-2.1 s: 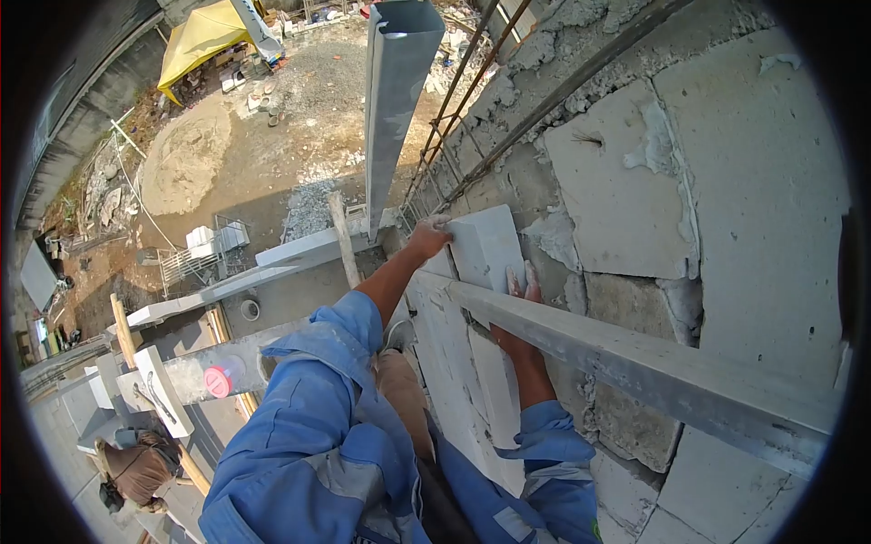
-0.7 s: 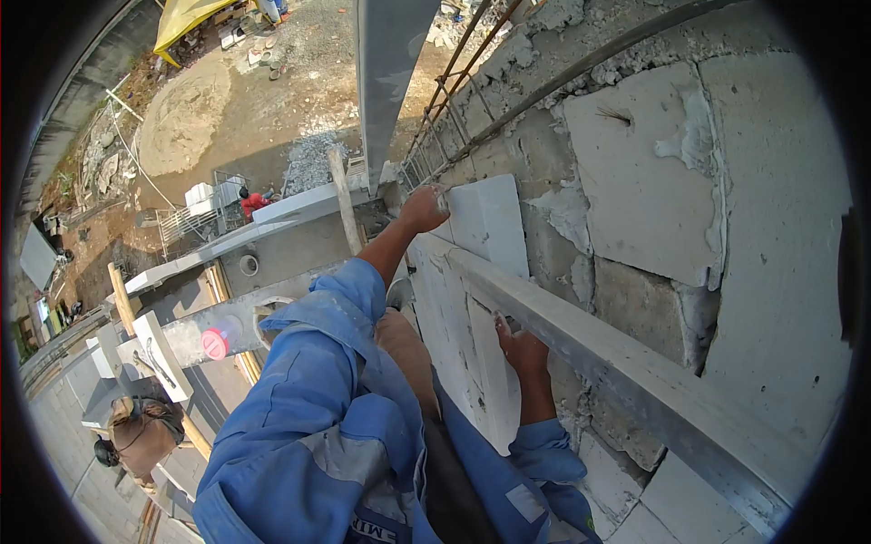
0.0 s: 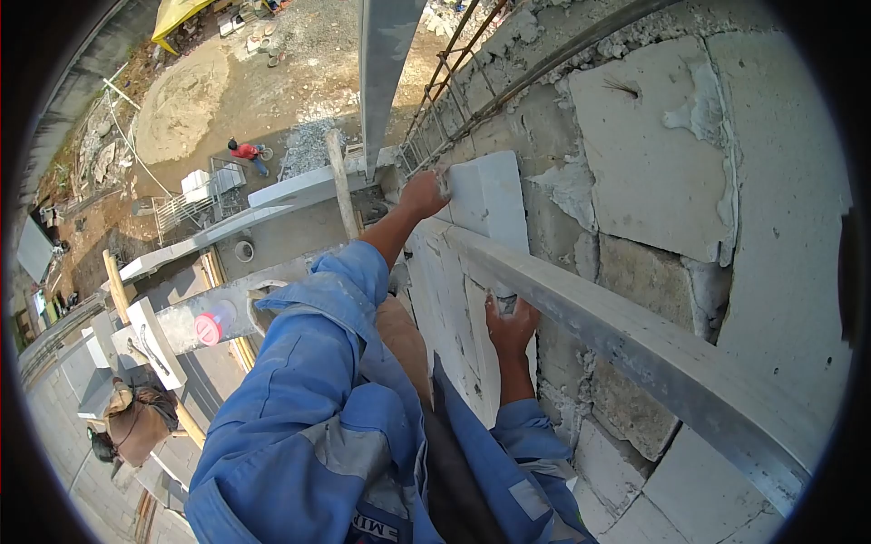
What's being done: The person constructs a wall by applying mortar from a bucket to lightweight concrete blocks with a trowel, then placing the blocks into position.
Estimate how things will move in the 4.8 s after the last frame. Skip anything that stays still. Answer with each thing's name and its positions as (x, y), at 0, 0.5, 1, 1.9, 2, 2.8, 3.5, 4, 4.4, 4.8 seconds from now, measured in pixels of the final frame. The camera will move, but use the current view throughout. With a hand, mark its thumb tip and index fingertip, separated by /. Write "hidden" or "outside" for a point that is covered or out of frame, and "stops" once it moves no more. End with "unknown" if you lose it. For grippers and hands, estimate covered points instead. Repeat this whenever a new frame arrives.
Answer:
white lightweight concrete block: (486, 211) (484, 211) (486, 215) (486, 209) (488, 209) (493, 214) (499, 221) (495, 218) (502, 250) (484, 200)
left hand: (447, 195)/(445, 167) (447, 196)/(446, 164) (443, 200)/(443, 167) (468, 251)/(463, 227) (469, 252)/(464, 226) (453, 246)/(446, 225) (461, 255)/(446, 213) (457, 247)/(448, 230) (460, 257)/(456, 234) (453, 224)/(460, 221)
right hand: (489, 299)/(518, 281) (484, 300)/(513, 280) (498, 303)/(511, 285) (491, 294)/(533, 274) (490, 295)/(532, 272) (492, 296)/(539, 271) (494, 297)/(541, 271) (493, 296)/(539, 270) (499, 292)/(535, 270) (499, 225)/(499, 204)

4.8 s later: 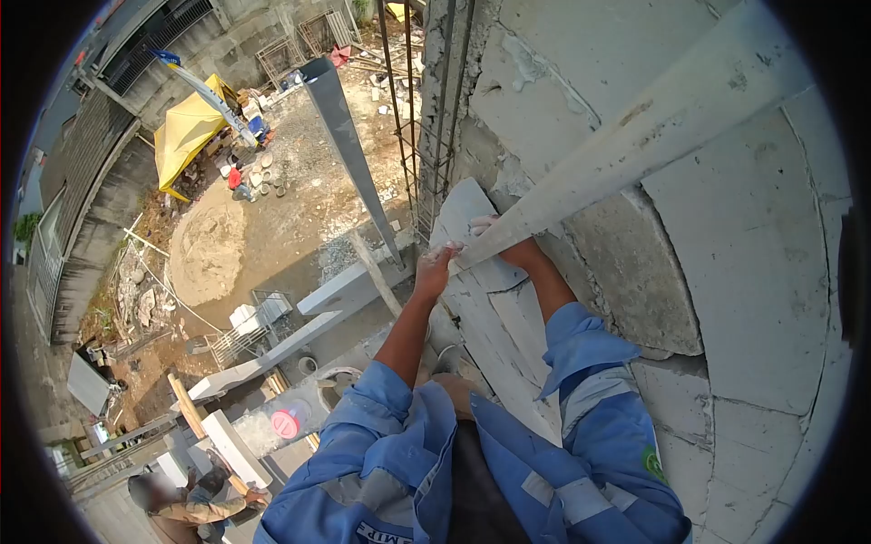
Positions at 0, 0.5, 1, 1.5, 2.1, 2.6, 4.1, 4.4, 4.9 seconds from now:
white lightweight concrete block: (467, 222) (468, 219) (449, 206) (488, 219) (486, 217) (479, 216) (486, 235) stops
left hand: (451, 247)/(458, 246) (459, 230)/(463, 232) (456, 240)/(456, 233) (460, 242)/(462, 235) (461, 226)/(462, 222) (440, 238)/(442, 235) (457, 251)/(454, 246) (462, 251)/(455, 246) (453, 254)/(453, 256)
right hand: (486, 235)/(480, 220) (486, 247)/(476, 233) (481, 244)/(475, 235) (489, 251)/(485, 237) (489, 253)/(484, 237) (490, 255)/(493, 245) (460, 335)/(464, 324) (455, 333)/(457, 323) (453, 340)/(455, 328)

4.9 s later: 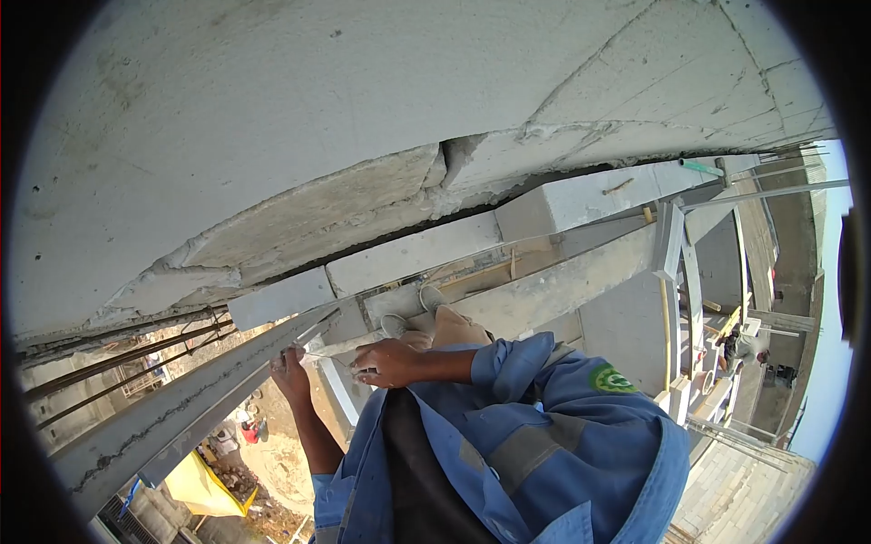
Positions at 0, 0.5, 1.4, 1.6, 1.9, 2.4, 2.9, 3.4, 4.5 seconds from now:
white lightweight concrete block: (282, 299) (282, 299) (282, 299) (282, 299) (282, 299) (282, 299) (282, 299) (282, 299) (262, 309)
left hand: (289, 348)/(292, 345) (280, 345)/(284, 353) (270, 340)/(273, 344) (268, 341)/(274, 345) (268, 342)/(271, 342) (263, 342)/(265, 343) (297, 348)/(301, 348) (303, 338)/(307, 336) (310, 328)/(297, 339)
right hand: (361, 382)/(354, 370) (435, 277)/(431, 278) (496, 277)/(491, 282) (488, 270)/(483, 273) (481, 259)/(473, 261) (484, 258)/(478, 263) (412, 305)/(414, 303) (331, 356)/(324, 338) (271, 306)/(271, 301)

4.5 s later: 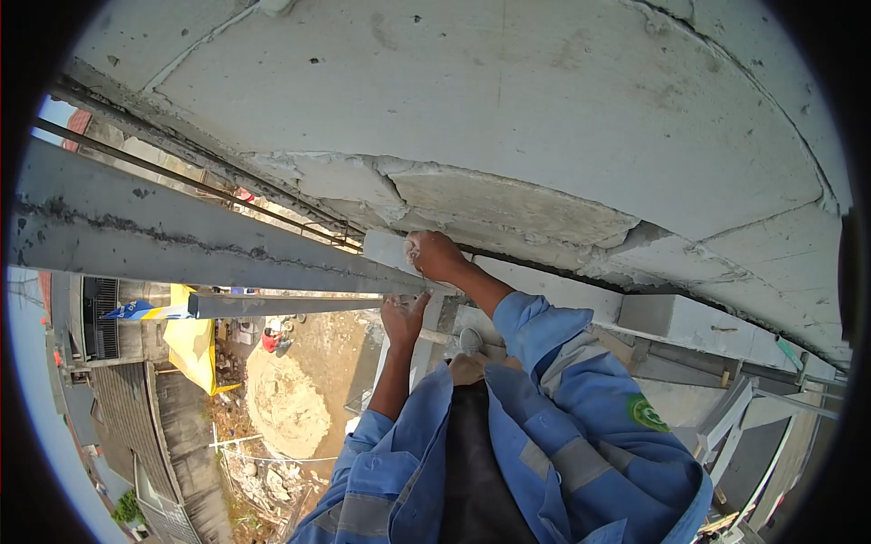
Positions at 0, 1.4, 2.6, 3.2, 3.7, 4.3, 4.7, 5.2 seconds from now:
white lightweight concrete block: (397, 254) (411, 258) (415, 259) stops
left hand: (430, 295)/(410, 297) (419, 296)/(405, 288) (422, 292)/(411, 291) (424, 291)/(409, 281) (366, 266)/(365, 266) (375, 254)/(375, 252) stops
right hand: (413, 257)/(414, 254) (413, 309)/(410, 271) (402, 312)/(405, 268) (408, 308)/(407, 265) (466, 277)/(470, 249) stops

